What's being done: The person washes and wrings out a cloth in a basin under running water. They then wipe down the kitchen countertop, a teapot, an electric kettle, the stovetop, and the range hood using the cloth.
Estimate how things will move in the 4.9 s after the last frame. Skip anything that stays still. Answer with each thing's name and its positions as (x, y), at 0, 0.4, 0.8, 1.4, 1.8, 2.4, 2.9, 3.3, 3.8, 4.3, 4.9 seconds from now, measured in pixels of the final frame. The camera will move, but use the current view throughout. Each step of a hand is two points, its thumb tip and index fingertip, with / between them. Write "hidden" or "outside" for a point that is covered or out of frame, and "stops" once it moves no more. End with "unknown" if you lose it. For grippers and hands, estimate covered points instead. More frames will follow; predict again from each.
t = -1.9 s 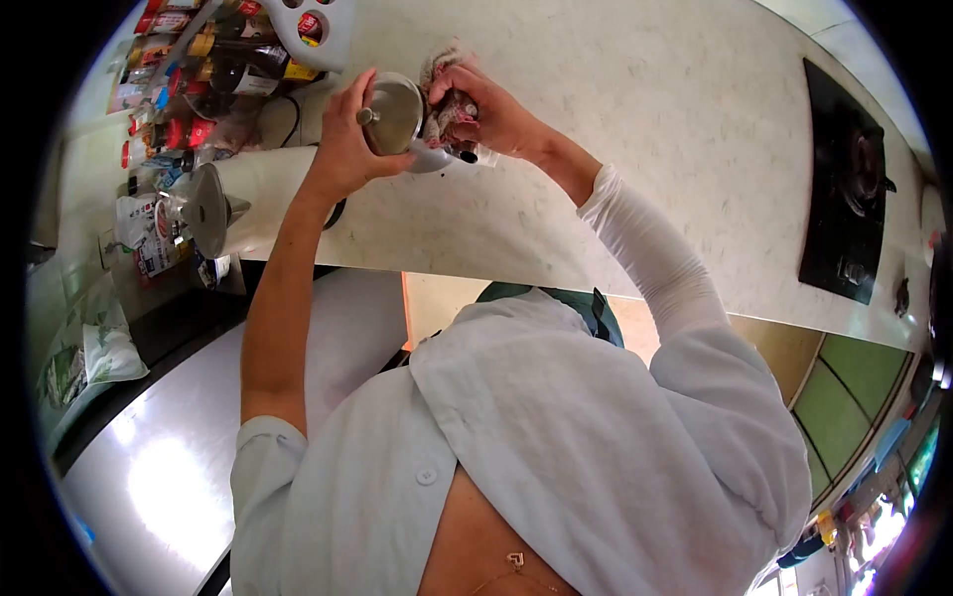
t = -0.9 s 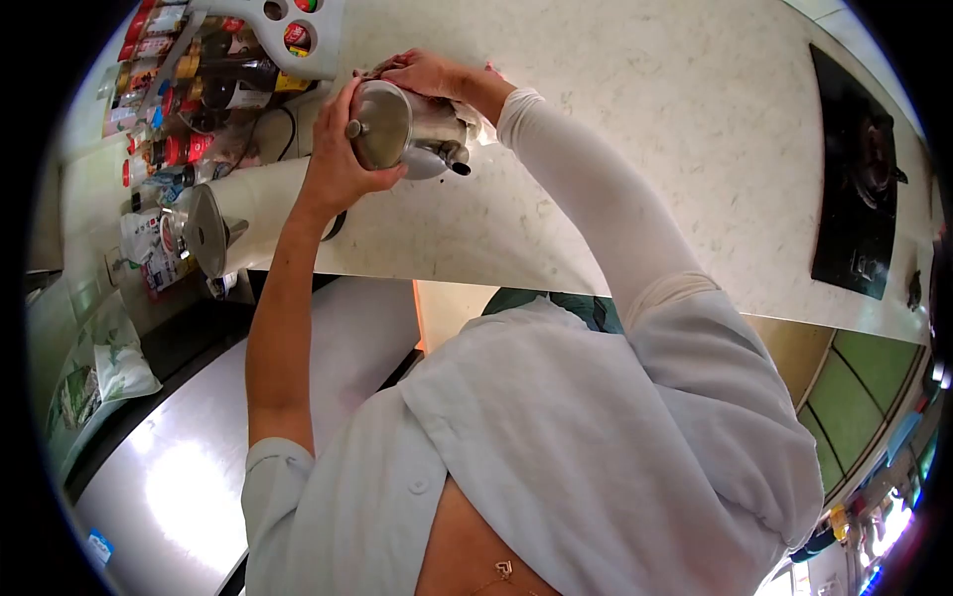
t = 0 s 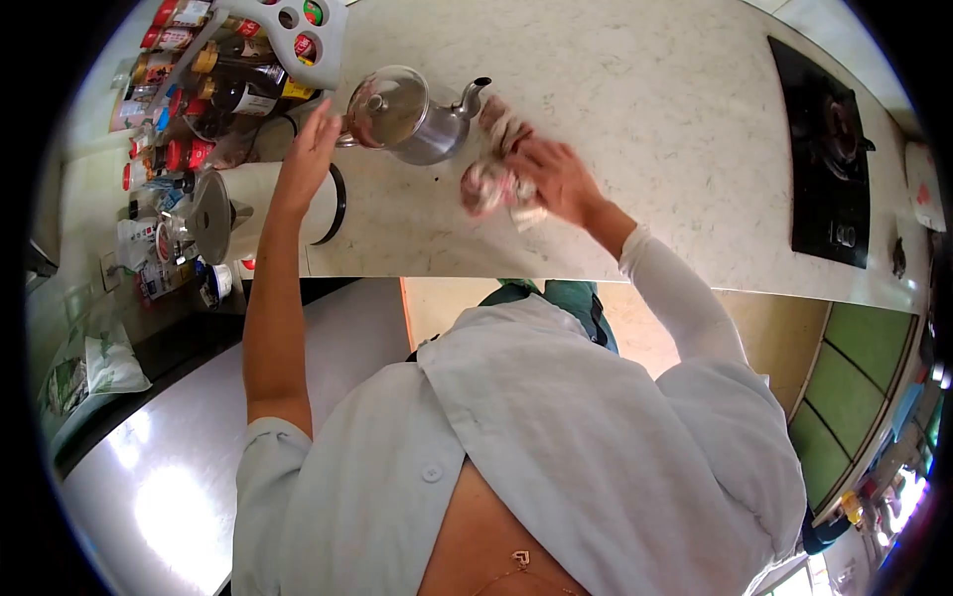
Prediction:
stainless steel teapot: (412, 119) (413, 96) (440, 69) (436, 90) (440, 84) (440, 76) (419, 108) (417, 110) (399, 107) (354, 77) (511, 70)
red and white cloth: (499, 167) (476, 136) (428, 207) (373, 62) (397, 41) (514, 24) (542, 69) (485, 75) (504, 83) (393, 245) (657, 146)
left hand: (347, 115)/(336, 99) (390, 131)/(390, 145) (416, 97)/(427, 112) (443, 112)/(397, 96) (428, 107)/(379, 92) (422, 102)/(371, 84) (372, 138)/(382, 145) (370, 144)/(379, 147) (351, 141)/(353, 156) (305, 120)/(309, 146) (460, 85)/(463, 104)
right hand: (526, 195)/(507, 157) (469, 152)/(472, 120) (422, 227)/(402, 212) (360, 85)/(351, 55) (409, 30)/(406, 13) (553, 51)/(544, 26) (569, 46)/(565, 17) (482, 54)/(470, 39) (499, 118)/(500, 86) (409, 270)/(401, 255) (608, 116)/(616, 41)

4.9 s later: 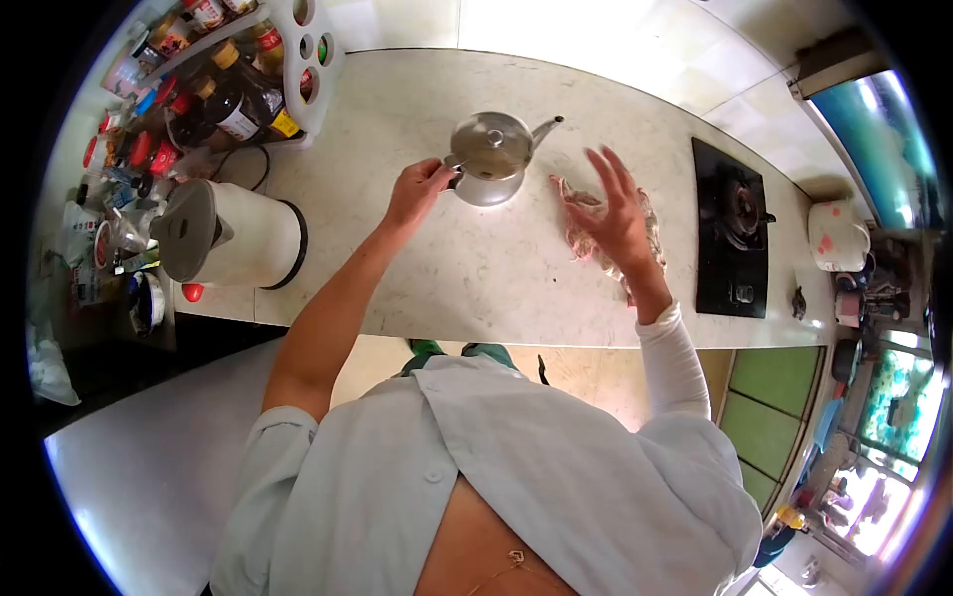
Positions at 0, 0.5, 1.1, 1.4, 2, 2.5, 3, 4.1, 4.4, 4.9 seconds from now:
stainless steel teapot: (490, 158) (508, 110) (471, 68) stops
red and white cloth: (602, 231) (602, 231) (598, 238) (577, 244) (486, 235) (486, 233) (486, 230) (486, 233) (481, 253) (481, 253)
white electric kettle with grey lid: (228, 234) (228, 234) (227, 232) (241, 223) (278, 212) (348, 153) (357, 145) (313, 162) (354, 158) (414, 137)
black kettle base with power cord: (295, 246) (295, 246) (295, 246) (286, 268) (320, 265) (379, 219) (382, 217) (334, 203) stops
left hand: (454, 165)/(452, 182) (425, 196)/(420, 178) (147, 266)/(135, 253) (175, 237)/(165, 212) (221, 254)/(207, 223) (300, 200)/(277, 185) (304, 184)/(295, 169) (258, 211)/(246, 203) (307, 213)/(290, 203) (390, 197)/(373, 187)
right hand: (570, 210)/(590, 155) (514, 108)/(503, 62) (584, 204)/(601, 178) (581, 245)/(601, 214) (507, 249)/(506, 210) (506, 247)/(506, 210) (506, 247)/(505, 211) (499, 251)/(499, 211) (404, 237)/(401, 220) (371, 189)/(367, 191)

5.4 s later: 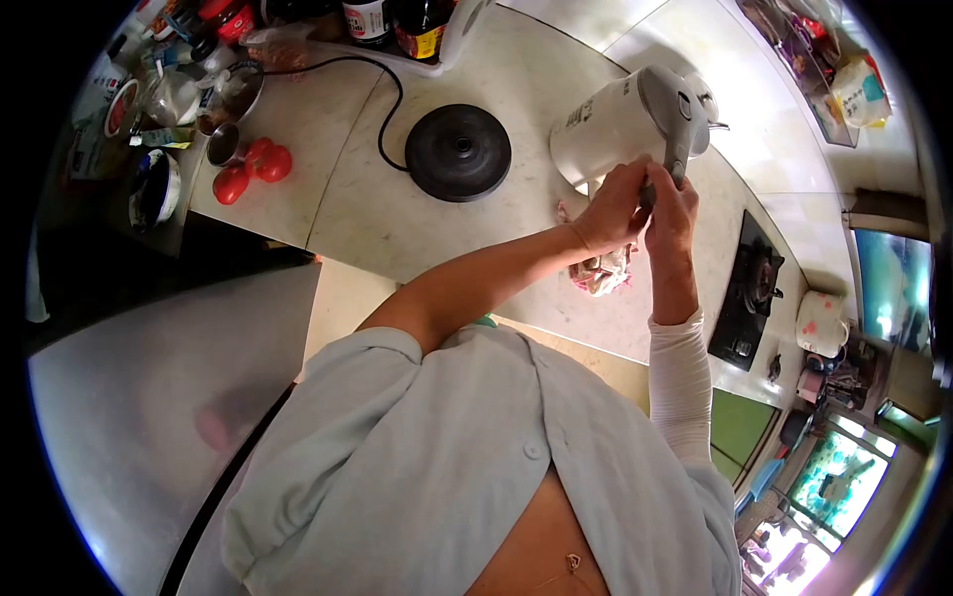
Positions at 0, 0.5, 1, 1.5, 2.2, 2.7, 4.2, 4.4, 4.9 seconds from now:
red and white cloth: (600, 264) (600, 264) (581, 237) (455, 105) (458, 204) (450, 117) (611, 229) stops
white electric kettle with grey lid: (625, 128) (643, 120) (655, 124) stops
black kettle base with power cord: (457, 152) (457, 152) (463, 152) (461, 153) (462, 150) (454, 154) (512, 161) stops
black power plug: hidden hidden hidden hidden hidden hidden (231, 91) (229, 61) outside
left hand: (651, 208)/(655, 173) (524, 197)/(530, 155) (448, 198)/(417, 121) (448, 198)/(413, 124) (439, 195)/(409, 125) (436, 201)/(399, 126) (346, 181)/(344, 172) (322, 175)/(312, 158) (469, 156)/(477, 131)
right hand: (654, 161)/(650, 172) (685, 164)/(684, 163) (577, 237)/(574, 212) (466, 130)/(448, 111) (455, 209)/(446, 187) (423, 140)/(428, 133) (277, 105)/(278, 88) (264, 68)/(272, 58) outside

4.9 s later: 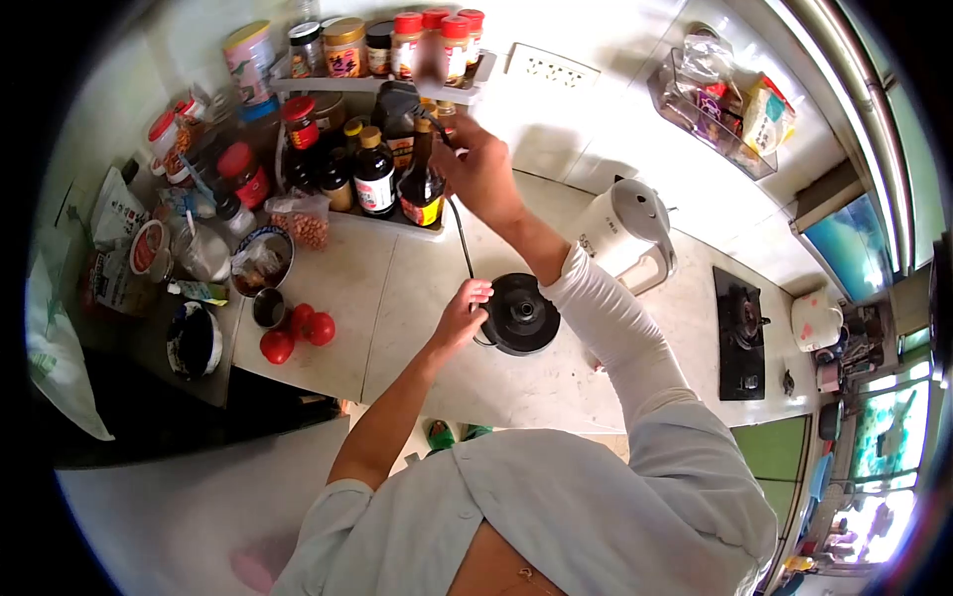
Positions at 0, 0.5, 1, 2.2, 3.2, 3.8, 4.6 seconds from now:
white electric kettle with grey lid: (622, 229) (622, 229) (622, 229) (622, 229) (622, 229) (611, 234) (555, 183)
black kettle base with power cord: (520, 313) (520, 313) (520, 313) (520, 313) (520, 313) (516, 272) (510, 233)
black power plug: (398, 98) (526, 84) (531, 78) (527, 73) hidden hidden hidden
left hand: (488, 309)/(489, 288) (431, 327)/(428, 308) (426, 337)/(422, 319) (427, 339)/(424, 320) (441, 341)/(429, 321) (517, 312)/(481, 267) (513, 257)/(485, 221)
right hand: (442, 138)/(443, 125) (520, 100)/(521, 98) (522, 88)/(520, 93) (517, 74)/(512, 90) (635, 175)/(634, 165) (649, 266)/(646, 262) (605, 211)/(598, 202)

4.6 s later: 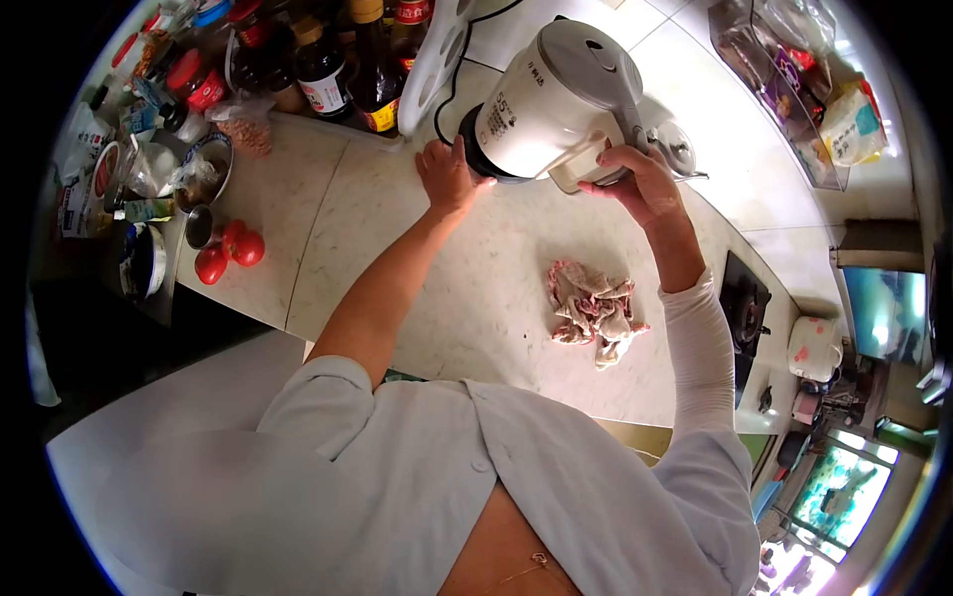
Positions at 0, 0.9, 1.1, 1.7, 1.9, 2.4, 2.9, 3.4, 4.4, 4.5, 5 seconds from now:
stainless steel teapot: (672, 150) (672, 150) (672, 150) (665, 163) (665, 163) (646, 165) (663, 166) (653, 169) (599, 145) (598, 139) (592, 109)
white electric kettle with grey lid: (554, 101) (533, 99) (531, 83) (530, 78) (530, 78) (530, 78) (533, 78) (532, 71) (507, 103) stops
black kettle base with power cord: (488, 152) (501, 159) (500, 145) (494, 138) (494, 138) (494, 138) (494, 138) (494, 138) (485, 177) stops
left hand: (487, 180)/(457, 133) (488, 170)/(461, 129) (491, 159)/(461, 120) (467, 156)/(456, 113) (455, 180)/(444, 138) (442, 202)/(440, 168) (604, 137)/(591, 101) (572, 122)/(545, 119) (482, 122)/(460, 107) (481, 123)/(460, 108) (474, 123)/(455, 109)
right hand: (608, 155)/(602, 140) (603, 135)/(595, 123) (605, 110)/(597, 98) (705, 191)/(718, 175) (707, 168)/(726, 162) (654, 138)/(653, 128) (614, 167)/(609, 162) (636, 180)/(627, 192) (600, 181)/(593, 197) (600, 171)/(593, 187) (620, 136)/(613, 139)

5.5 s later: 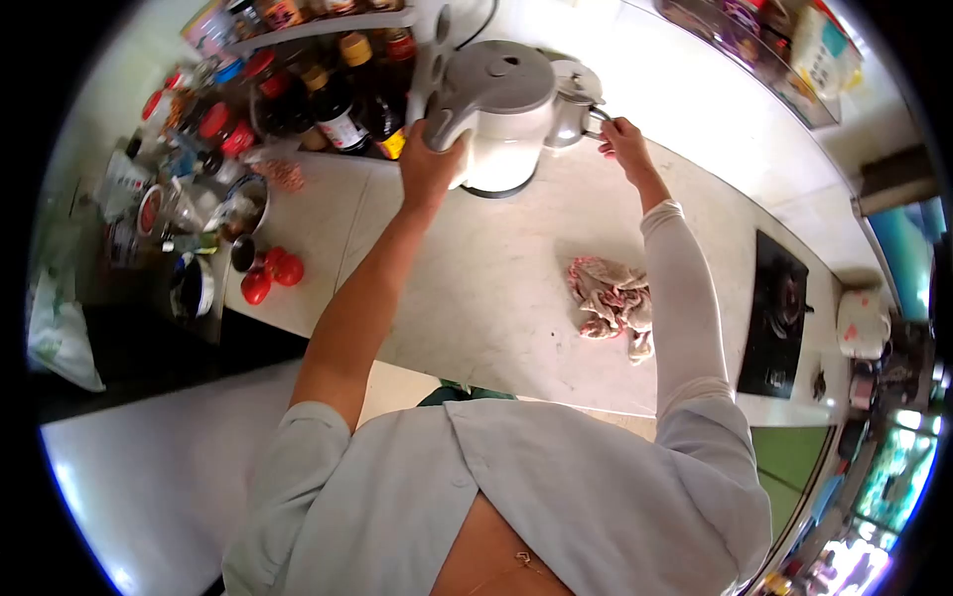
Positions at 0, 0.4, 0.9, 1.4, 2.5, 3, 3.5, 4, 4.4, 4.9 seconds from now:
stainless steel teapot: (567, 104) (614, 167) (535, 248) (333, 194) stops
red and white cloth: (612, 301) (612, 301) (612, 301) (612, 301) (592, 295) (738, 310) (682, 234) (609, 182) (775, 222) (714, 155)
left hand: (465, 134)/(443, 123) (468, 138)/(445, 124) (381, 223)/(369, 214) (291, 317)/(280, 315) (434, 327)/(433, 319) (450, 330)/(444, 322) (474, 335)/(472, 331) (479, 334)/(478, 328) (477, 336)/(474, 329) (473, 337)/(470, 333)
right hand: (604, 120)/(603, 130) (640, 187)/(637, 211) (585, 286)/(586, 305) (368, 198)/(381, 214) (573, 298)/(569, 279) (717, 289)/(726, 277) (666, 232)/(667, 213) (577, 183)/(571, 163) (775, 205)/(776, 202) (696, 165)/(686, 152)

